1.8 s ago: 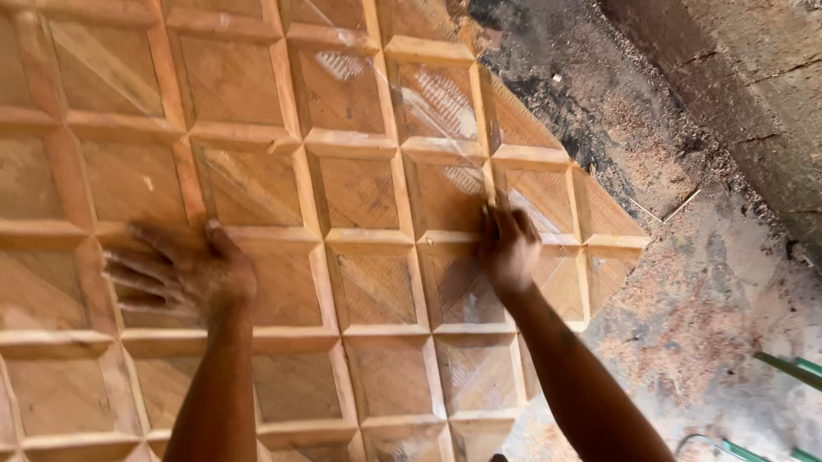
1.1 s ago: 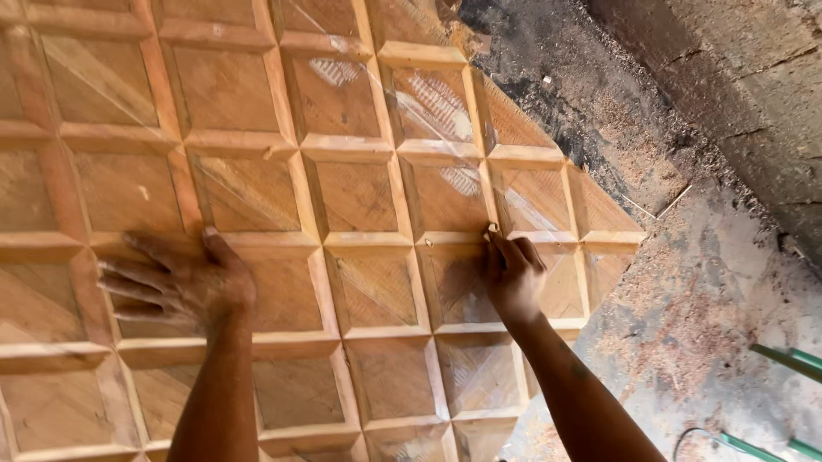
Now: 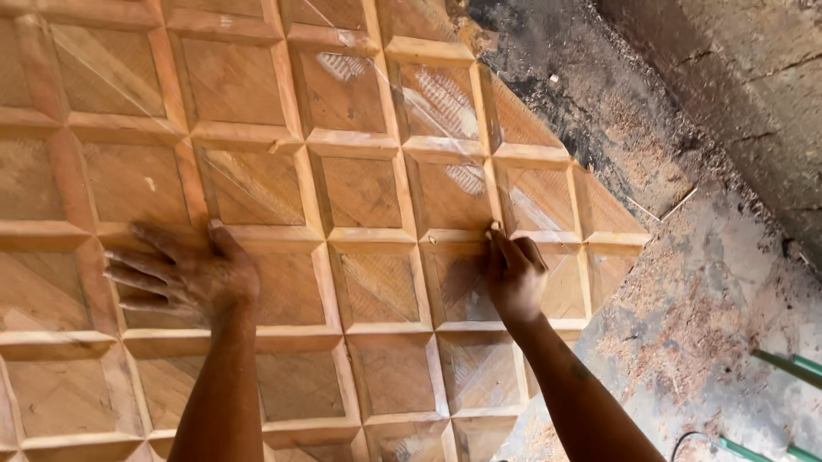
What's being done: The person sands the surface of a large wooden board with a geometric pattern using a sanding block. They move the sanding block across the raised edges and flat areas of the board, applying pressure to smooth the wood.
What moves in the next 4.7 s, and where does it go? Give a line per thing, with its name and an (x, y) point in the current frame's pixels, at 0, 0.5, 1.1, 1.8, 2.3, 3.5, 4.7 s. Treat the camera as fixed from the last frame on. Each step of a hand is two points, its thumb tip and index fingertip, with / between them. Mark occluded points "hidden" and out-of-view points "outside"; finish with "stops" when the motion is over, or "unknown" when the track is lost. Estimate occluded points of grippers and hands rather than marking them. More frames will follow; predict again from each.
small sandpaper sanding block: (496, 232) (491, 201) (478, 73) (474, 64) (477, 72) (478, 75) (478, 88)
right hand: (493, 237)/(494, 230) (487, 203)/(488, 197) (471, 82)/(478, 94) (473, 62)/(477, 82) (476, 89)/(475, 91) (472, 79)/(479, 91) (477, 103)/(488, 125)

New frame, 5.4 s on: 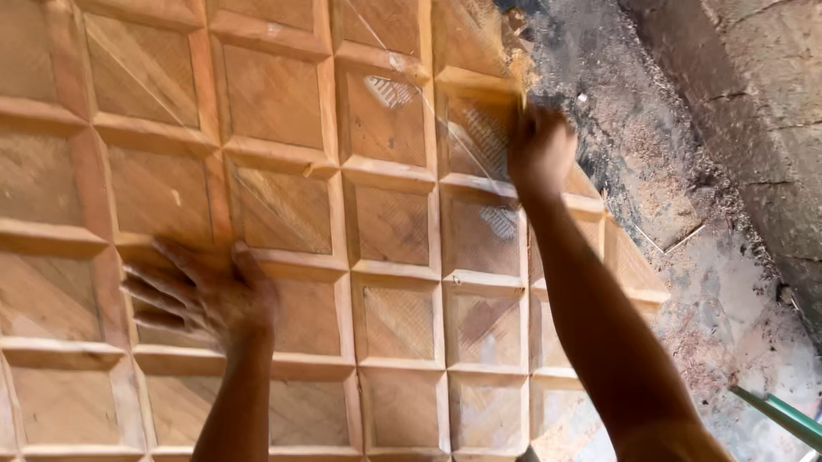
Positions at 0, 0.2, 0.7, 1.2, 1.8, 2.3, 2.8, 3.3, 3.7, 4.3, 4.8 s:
small sandpaper sanding block: (525, 110) (527, 154) (529, 90) (545, 199) (537, 137) (535, 172) (536, 108) (544, 149) (542, 125) (544, 196) (542, 146)
right hand: (527, 110)/(522, 135) (520, 155)/(520, 165) (523, 90)/(526, 107) (554, 180)/(557, 191) (540, 142)/(547, 173) (537, 161)/(549, 198) (539, 110)/(548, 140) (547, 138)/(559, 177) (544, 115)/(557, 156) (538, 180)/(553, 210) (543, 139)/(554, 172)

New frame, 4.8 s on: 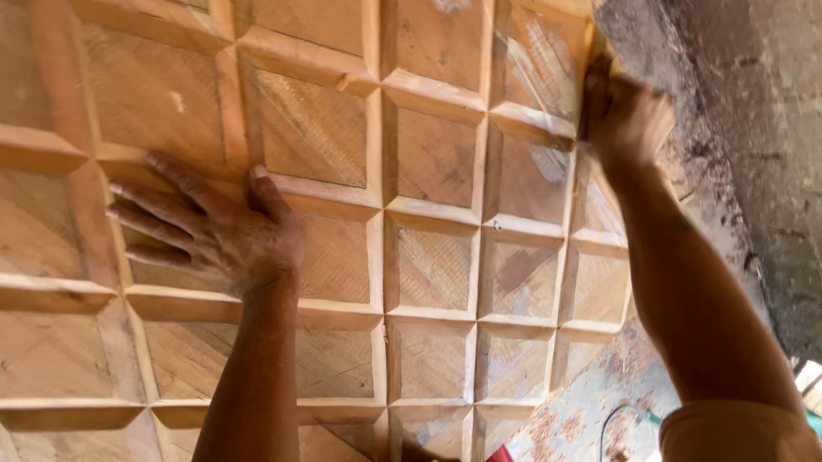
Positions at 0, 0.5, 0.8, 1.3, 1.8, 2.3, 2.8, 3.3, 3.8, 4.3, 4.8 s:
small sandpaper sanding block: (593, 77) (575, 212) (578, 194) (576, 168) (568, 205) (577, 239) (574, 175) (564, 249) (572, 223) (565, 245) (561, 261)
right hand: (598, 68)/(601, 109) (584, 194)/(582, 215) (588, 190)/(591, 221) (581, 160)/(598, 182) (577, 190)/(634, 167) (579, 212)/(639, 178) (581, 155)/(641, 126) (570, 219)/(612, 187) (576, 198)/(631, 168) (569, 221)/(620, 189) (566, 235)/(616, 205)

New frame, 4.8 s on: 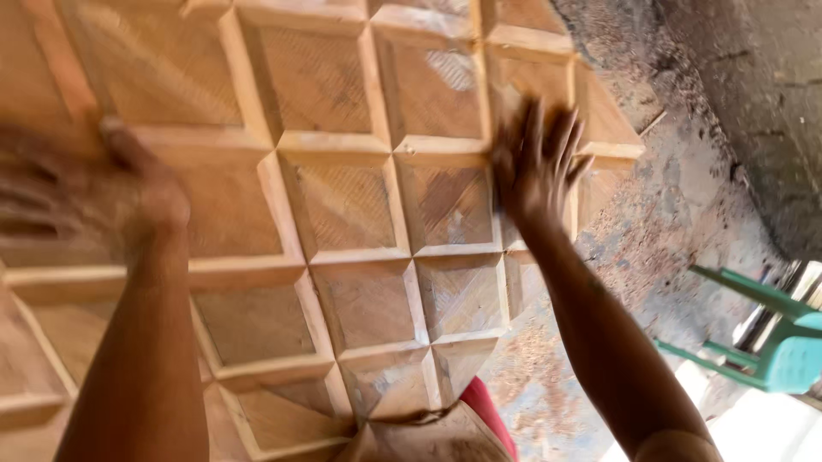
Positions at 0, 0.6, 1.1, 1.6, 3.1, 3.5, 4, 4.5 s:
small sandpaper sanding block: (498, 182) (517, 229) (529, 220) (528, 191) (504, 102) (501, 93) (490, 2) (511, 121)
left hand: (98, 125)/outside (115, 107)/outside (478, 176)/(466, 114) (431, 58)/outside (287, 64)/(170, 20) (287, 63)/(173, 23) (288, 63)/(167, 23) (295, 57)/(180, 27)
right hand: (497, 153)/(541, 108) (508, 216)/(554, 169) (527, 239)/(549, 209) (524, 209)/(553, 171) (443, 202)/(505, 97) (444, 184)/(501, 83) (429, 107)/(494, 4) (463, 211)/(517, 142)

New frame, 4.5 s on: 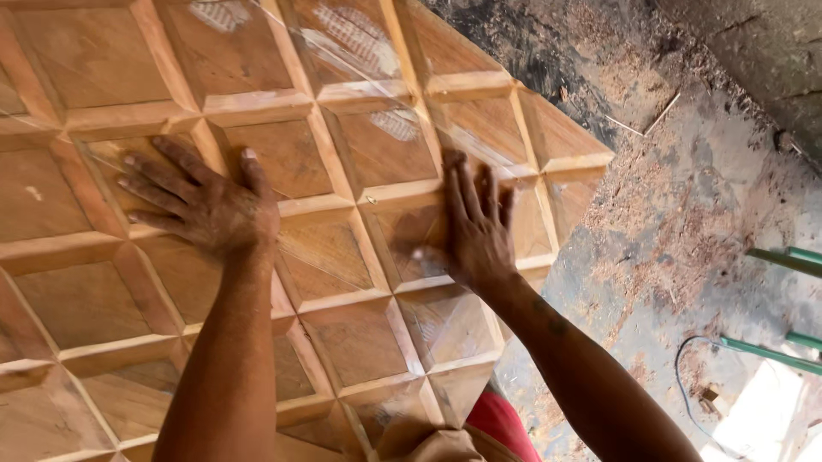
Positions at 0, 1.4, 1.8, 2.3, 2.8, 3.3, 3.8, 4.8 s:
small sandpaper sanding block: (453, 162) (500, 315) (602, 386) (684, 282) (756, 142) (667, 164) (636, 155) (558, 209)
left hand: (247, 151)/(159, 146) (252, 150)/(160, 142) (434, 199)/(368, 166) (600, 226)/(562, 188) (618, 246)/(573, 217) (608, 255)/(562, 235) (458, 319)/(408, 319) (219, 393)/(163, 441)
right hand: (425, 248)/(462, 180) (513, 355)/(506, 325) (624, 405)/(616, 389) (707, 295)/(695, 284) (785, 140)/(768, 137) (697, 152)/(670, 151) (639, 159)/(612, 148) (570, 236)/(557, 199)

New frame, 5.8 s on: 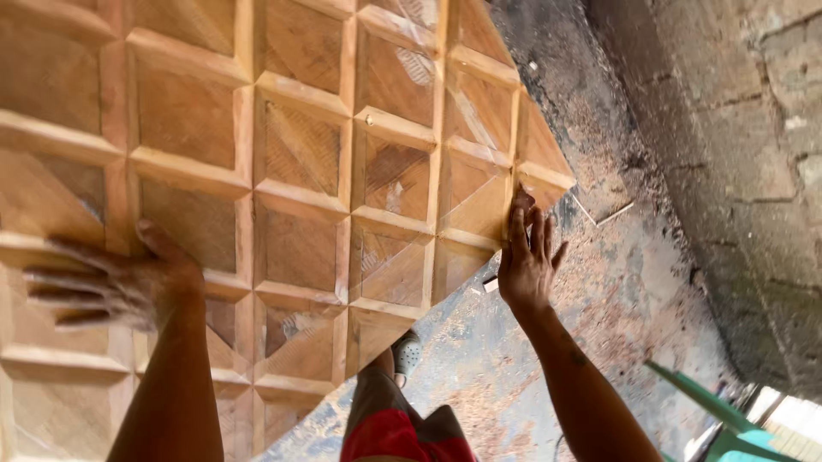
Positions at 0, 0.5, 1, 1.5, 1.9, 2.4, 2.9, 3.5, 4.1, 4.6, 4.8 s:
small sandpaper sanding block: (521, 203) (531, 166) (521, 214) (547, 150) (507, 156) (487, 158) (481, 154) (450, 142) (479, 145) (466, 145) (483, 150)
left hand: (139, 214)/(46, 240) (140, 205)/(46, 229) (135, 197)/(40, 221) (194, 216)/(118, 252) (370, 236)/(311, 275) stops
right hand: (508, 226)/(519, 194) (518, 196)/(535, 164) (513, 252)/(519, 210) (552, 167)/(546, 147) (522, 168)/(507, 154) (515, 222)/(494, 166) (505, 232)/(485, 163) (481, 239)/(449, 164) (525, 235)/(477, 179) (524, 239)/(471, 179) (540, 242)/(482, 181)

